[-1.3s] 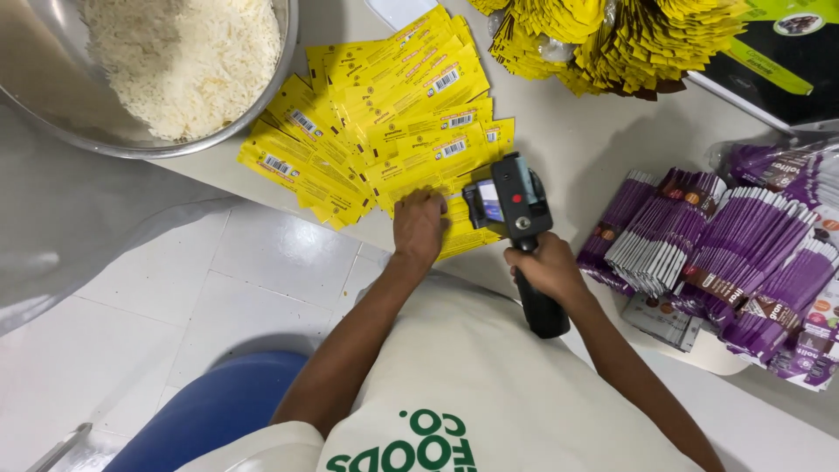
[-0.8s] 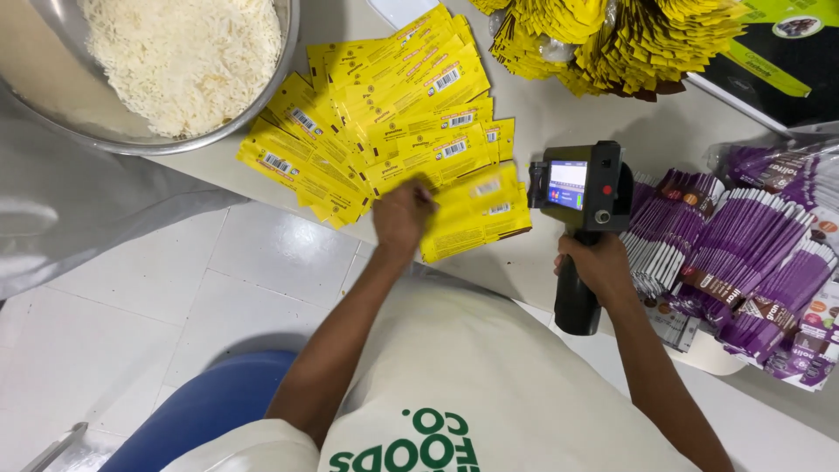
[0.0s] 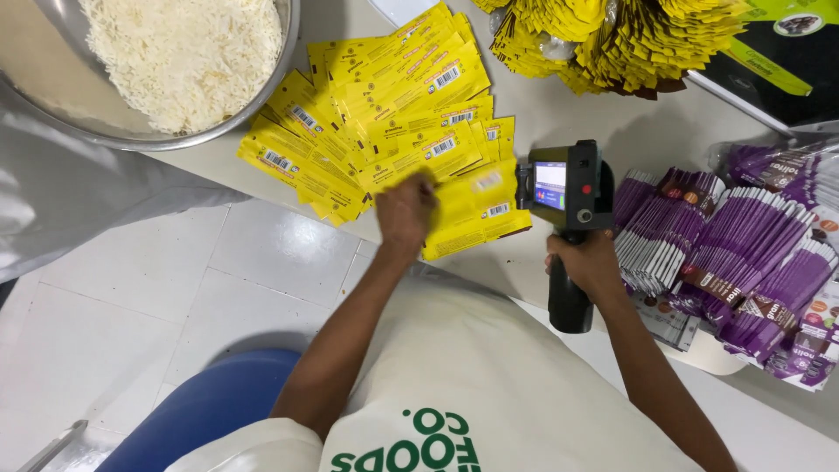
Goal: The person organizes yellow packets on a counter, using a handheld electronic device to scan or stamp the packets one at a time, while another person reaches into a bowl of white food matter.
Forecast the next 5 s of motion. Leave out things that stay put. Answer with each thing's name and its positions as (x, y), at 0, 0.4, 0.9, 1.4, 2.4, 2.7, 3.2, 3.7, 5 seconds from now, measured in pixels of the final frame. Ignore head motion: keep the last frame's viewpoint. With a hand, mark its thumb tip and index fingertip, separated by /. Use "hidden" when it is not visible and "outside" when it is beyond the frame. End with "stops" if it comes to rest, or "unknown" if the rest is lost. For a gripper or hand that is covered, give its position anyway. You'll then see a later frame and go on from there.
black handheld inkjet printer: (572, 197) (511, 210) (550, 199) (554, 194) (557, 196) (602, 200) (513, 204) (541, 204) (596, 211)
yellow packet: (468, 194) (429, 165) (429, 165) (429, 165) (429, 165) hidden hidden hidden hidden
yellow packet: (477, 227) (462, 229) (471, 218) (475, 218) (443, 167) (443, 167) hidden hidden hidden
yellow packet: hidden hidden hidden hidden (474, 220) (467, 188) (444, 165) (444, 165) hidden
yellow packet: hidden hidden hidden hidden hidden (477, 222) (462, 223) (469, 220) (448, 164)
left hand: (426, 198)/(426, 194) (443, 222)/(439, 215) (434, 198)/(430, 187) (441, 216)/(439, 210) (437, 219)/(438, 214) (422, 199)/(424, 197) (444, 220)/(439, 212) (445, 205)/(441, 193) (444, 218)/(444, 208)
right hand: (536, 246)/(542, 256) (501, 257)/(509, 258) (526, 248)/(536, 252) (532, 243)/(542, 247) (534, 245)/(543, 248) (564, 252)/(567, 255) (506, 253)/(515, 255) (519, 251)/(528, 255) (554, 263)/(562, 259)

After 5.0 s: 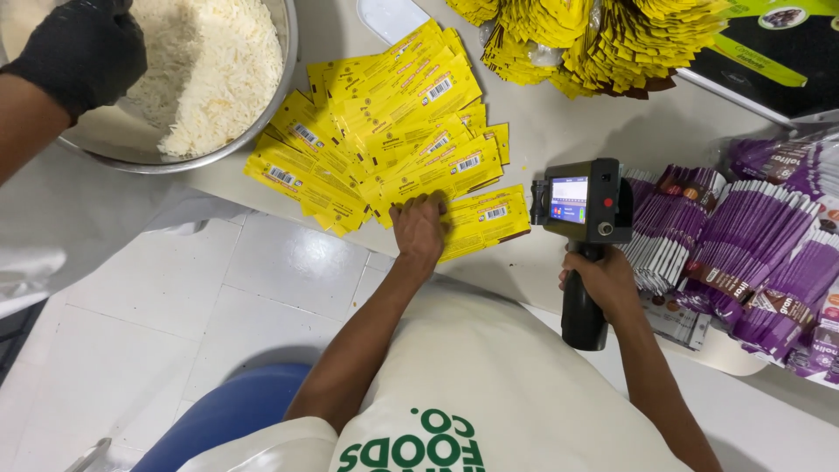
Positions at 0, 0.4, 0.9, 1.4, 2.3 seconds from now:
black handheld inkjet printer: (589, 210) (593, 198) (601, 172) (609, 178) (544, 197)
yellow packet: (444, 173) (444, 173) (453, 139) (445, 126) (445, 126)
left hand: (444, 224)/(442, 214) (446, 220)/(446, 215) (445, 175)/(450, 144) (467, 215)/(462, 202) (444, 219)/(445, 214)
right hand: (550, 262)/(559, 260) (553, 242)/(557, 238) (558, 216)/(562, 220) (560, 226)/(572, 218) (537, 248)/(533, 251)

